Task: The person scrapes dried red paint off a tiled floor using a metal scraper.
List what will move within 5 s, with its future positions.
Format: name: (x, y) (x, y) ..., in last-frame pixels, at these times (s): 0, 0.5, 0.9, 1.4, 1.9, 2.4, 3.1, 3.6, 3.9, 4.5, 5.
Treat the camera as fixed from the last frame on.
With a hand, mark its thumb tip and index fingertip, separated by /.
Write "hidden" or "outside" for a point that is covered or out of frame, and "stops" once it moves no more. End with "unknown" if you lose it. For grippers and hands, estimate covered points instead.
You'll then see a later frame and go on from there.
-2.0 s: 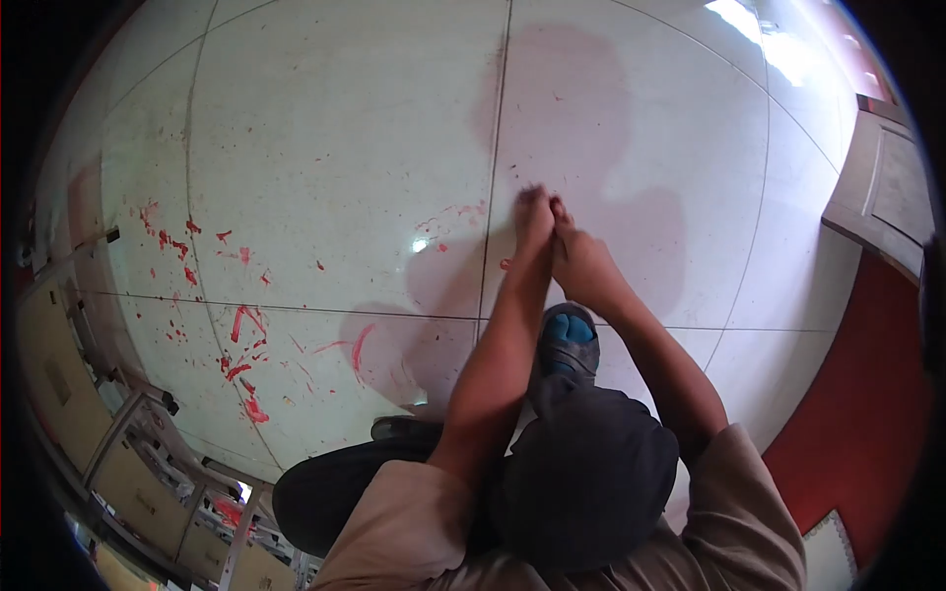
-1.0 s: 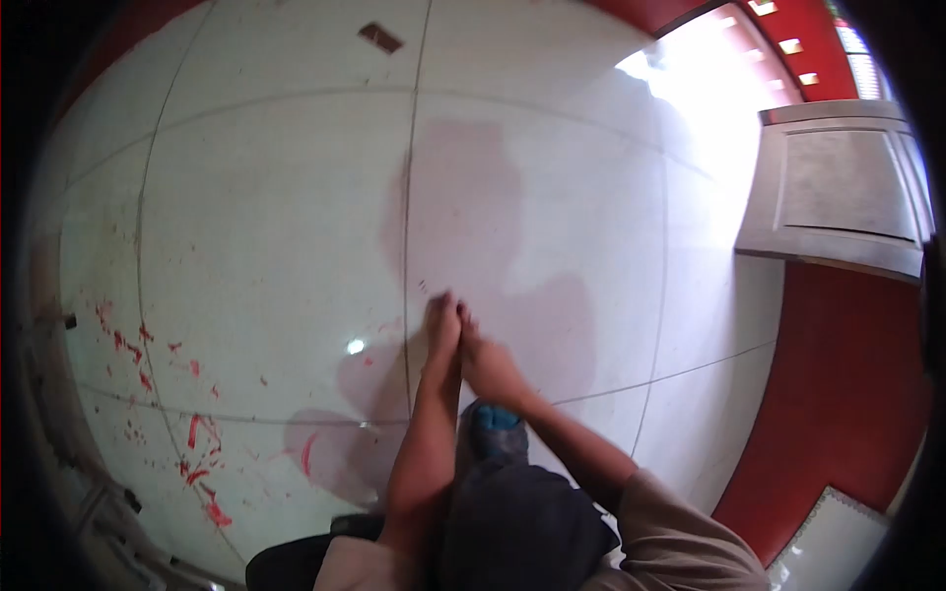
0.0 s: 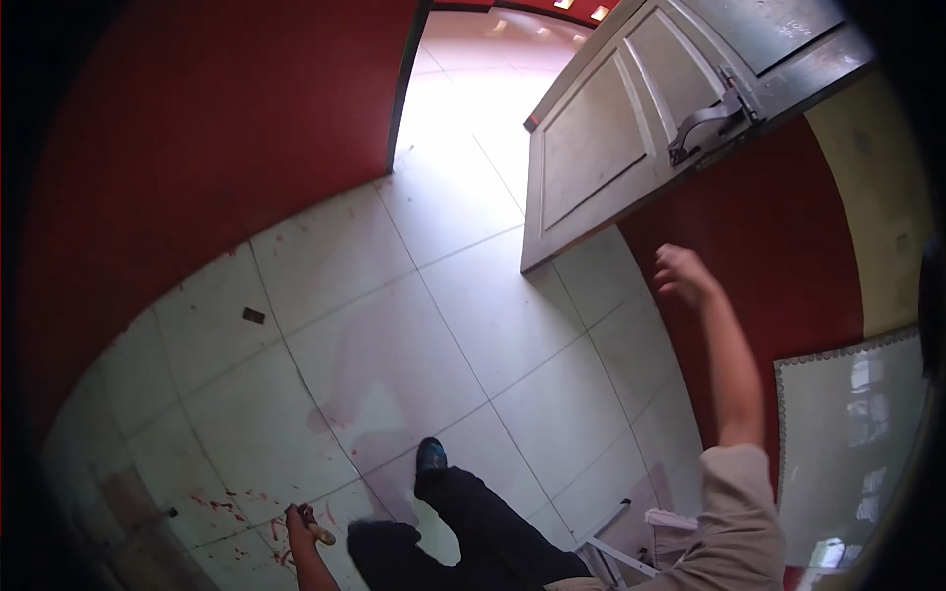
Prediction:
metal scraper with wooden handle: (313, 526) (316, 530) (319, 475) (347, 468) (371, 468) (399, 473) (447, 463) (451, 438) (462, 449) (477, 466) (553, 523)
dark wooden panel door: (687, 96) (667, 31) (663, 32) outside outside outside outside outside outside (607, 17) (598, 63)
left hand: (288, 501)/(301, 503) (284, 497)/(307, 506) (296, 439)/(317, 449) (325, 428)/(346, 439) (345, 426)/(355, 432) (367, 435)/(390, 445) (418, 444)/(440, 447) (418, 418)/(445, 420) (435, 427)/(447, 433) (442, 447)/(463, 447) (515, 518)/(535, 511)
right hand: (661, 251)/(656, 256) (772, 84)/(758, 97) (763, 102)/(766, 127) (686, 7)/(716, 13) outside outside outside outside outside outside outside

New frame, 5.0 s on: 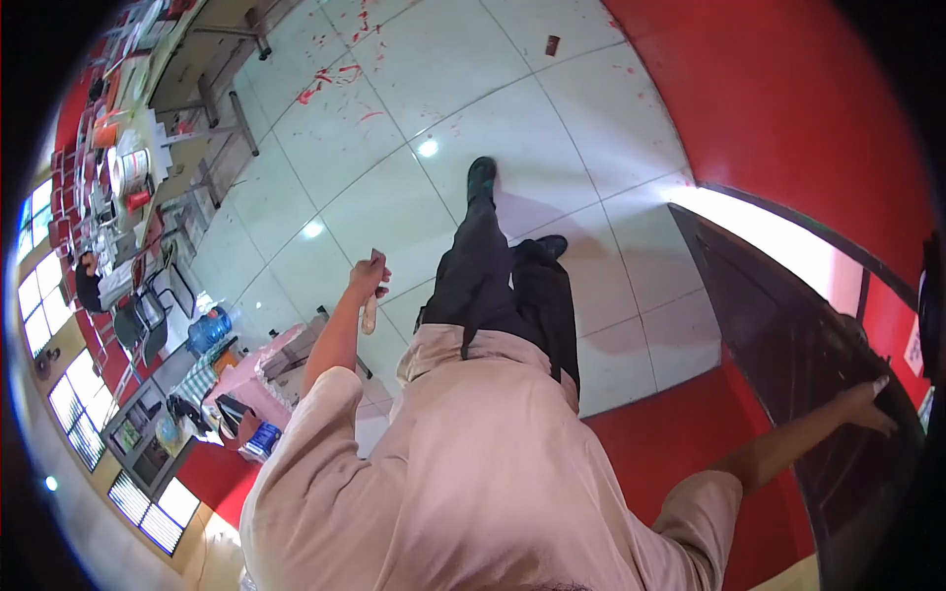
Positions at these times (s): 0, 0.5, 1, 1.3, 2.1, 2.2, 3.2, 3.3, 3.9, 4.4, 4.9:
metal scraper with wooden handle: (372, 291) (318, 245) (321, 208) (429, 157) (478, 122) (477, 119) (458, 135) (458, 133) (458, 134) (457, 139) (462, 142)
dark wooden panel door: (806, 377) (755, 325) (644, 239) (644, 239) hidden hidden hidden hidden hidden hidden hidden
left hand: (383, 254)/(387, 275) (325, 219)/(332, 229) (324, 186)/(329, 192) (423, 137)/(433, 144) (473, 128)/(471, 121) (455, 128)/(453, 124) (456, 127)/(461, 128) (456, 126)/(461, 127) (456, 126)/(461, 127) (453, 133)/(458, 134) (460, 134)/(466, 136)
right hand: (885, 368)/(891, 430) (791, 314)/(815, 334) (540, 216)/(553, 203) (451, 160)/(457, 151) (479, 125)/(480, 120) (478, 122)/(478, 115) (453, 132)/(455, 135) (455, 131)/(457, 131) (454, 133)/(457, 131) (454, 139)/(455, 139) (457, 142)/(459, 140)

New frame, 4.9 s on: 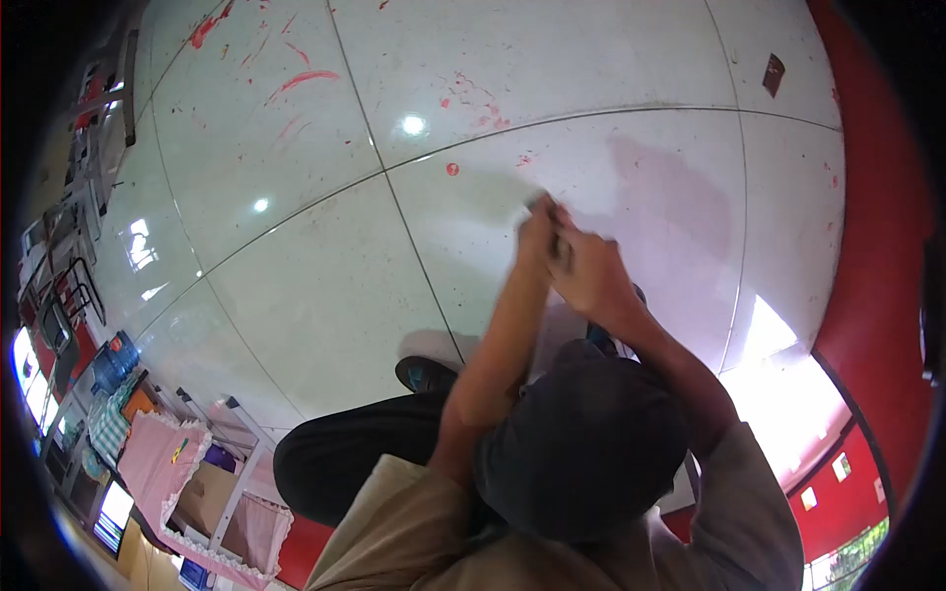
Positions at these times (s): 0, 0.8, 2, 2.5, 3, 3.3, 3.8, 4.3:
metal scraper with wooden handle: (554, 233) (551, 231) (525, 278) (488, 250) (470, 217) (476, 200) (509, 211) (465, 210)
left hand: (543, 194)/(560, 207) (536, 195)/(553, 203) (506, 237)/(525, 247) (470, 208)/(489, 216) (456, 189)/(478, 193) (465, 169)/(481, 176) (486, 171)/(510, 182) (449, 173)/(471, 184)
right hand: (556, 247)/(557, 233) (555, 247)/(554, 225) (533, 298)/(535, 291) (490, 272)/(487, 260) (471, 244)/(474, 228) (482, 225)/(482, 210) (502, 221)/(502, 211) (461, 226)/(457, 213)

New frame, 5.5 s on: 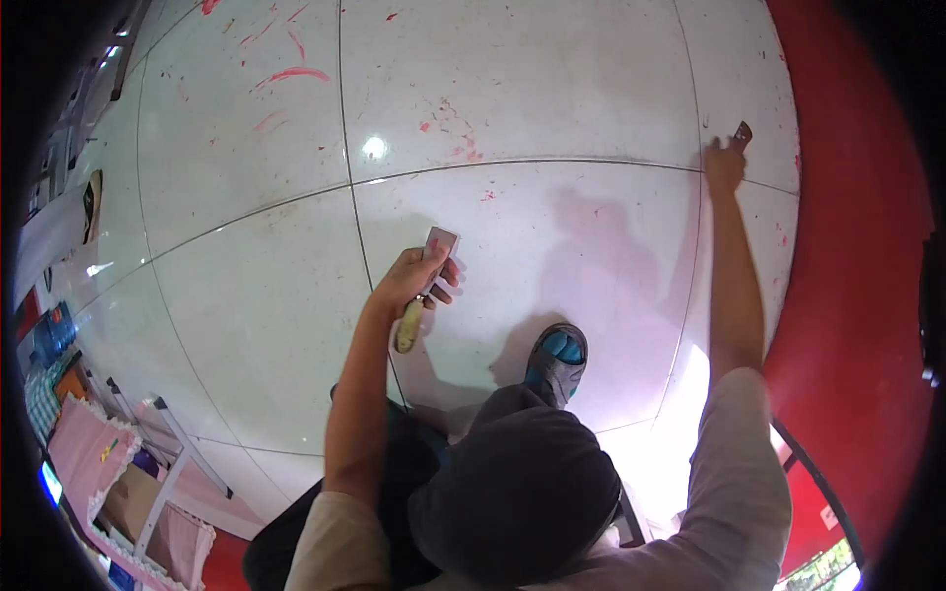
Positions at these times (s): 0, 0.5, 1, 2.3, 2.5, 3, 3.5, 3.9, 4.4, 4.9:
metal scraper with wooden handle: (424, 287) (479, 253) (276, 343) (302, 459) (296, 456) (303, 460) (300, 459) (305, 464) (298, 449) (295, 463)
small piece of sandpaper: (741, 137) (736, 145) (526, 155) (420, 354) (420, 213) (439, 284) (495, 198) (618, 207) (450, 230) (446, 98)
left hand: (449, 246)/(451, 275) (503, 252)/(497, 251) (293, 349)/(283, 340) (317, 450)/(318, 452) (312, 446)/(315, 446) (319, 451)/(322, 445) (319, 444)/(322, 443) (326, 447)/(332, 447) (318, 428)/(320, 424) (313, 447)/(317, 445)
right hand: (716, 138)/(731, 138) (727, 145)/(729, 147) (546, 170)/(534, 151) (438, 354)/(415, 347) (437, 254)/(417, 233) (456, 298)/(428, 284) (473, 240)/(487, 188) (572, 226)/(613, 194) (437, 282)/(441, 221) (405, 147)/(427, 93)

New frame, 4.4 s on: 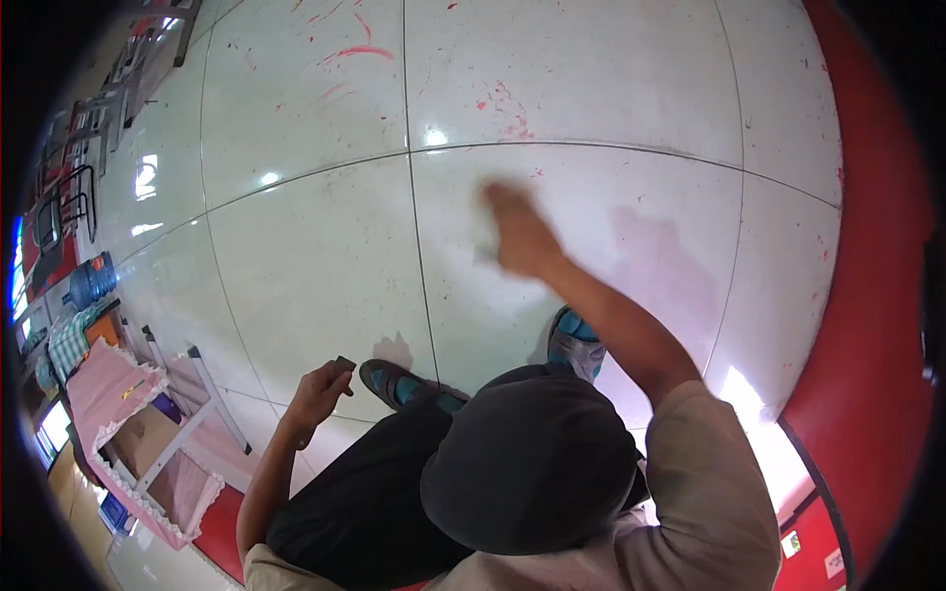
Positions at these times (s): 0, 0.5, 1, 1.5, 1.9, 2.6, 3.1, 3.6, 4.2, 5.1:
metal scraper with wooden handle: (324, 392) (319, 404) (320, 407) (317, 405) (314, 408) (329, 396) (438, 330) (483, 322) (479, 320) (471, 323)
small piece of sandpaper: (500, 198) (502, 79) (440, 292) (426, 269) (441, 195) (461, 281) (691, 199) (595, 208) stops
left hand: (348, 373)/(351, 372) (339, 390)/(344, 391) (338, 391)/(346, 386) (337, 389)/(343, 384) (333, 392)/(338, 395) (356, 382)/(360, 388) (450, 323)/(445, 335) (468, 303)/(483, 305) (460, 302)/(476, 296) (458, 302)/(469, 301)
right hand: (483, 246)/(492, 190) (463, 120)/(485, 73) (458, 352)/(425, 301) (437, 320)/(412, 271) (429, 287)/(423, 231) (461, 329)/(447, 276) (658, 211)/(694, 188) (495, 342)/(489, 305) (480, 331)/(472, 297) (464, 338)/(460, 298)

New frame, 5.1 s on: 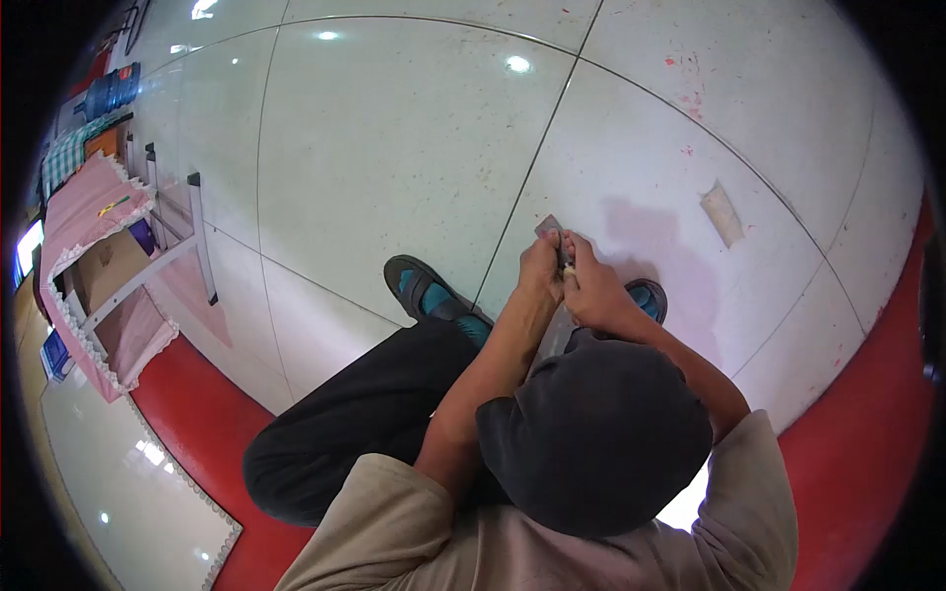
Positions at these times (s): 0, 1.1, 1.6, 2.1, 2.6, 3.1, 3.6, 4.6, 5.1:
metal scraper with wooden handle: (563, 257) (552, 256) (542, 247) (554, 253) (554, 214) (594, 231) (602, 192) (630, 199) (653, 252)
left hand: (550, 228)/(564, 232) (547, 228)/(556, 235) (540, 221)/(553, 233) (541, 223)/(558, 230) (549, 189)/(563, 199) (587, 194)/(598, 205) (598, 161)/(609, 174) (627, 168)/(638, 181) (658, 208)/(664, 223)
right hand: (563, 272)/(572, 227) (549, 283)/(570, 238) (541, 269)/(558, 222) (554, 273)/(566, 226) (565, 241)/(570, 197) (602, 249)/(604, 214) (607, 218)/(617, 185) (638, 222)/(633, 191) (660, 256)/(666, 221)

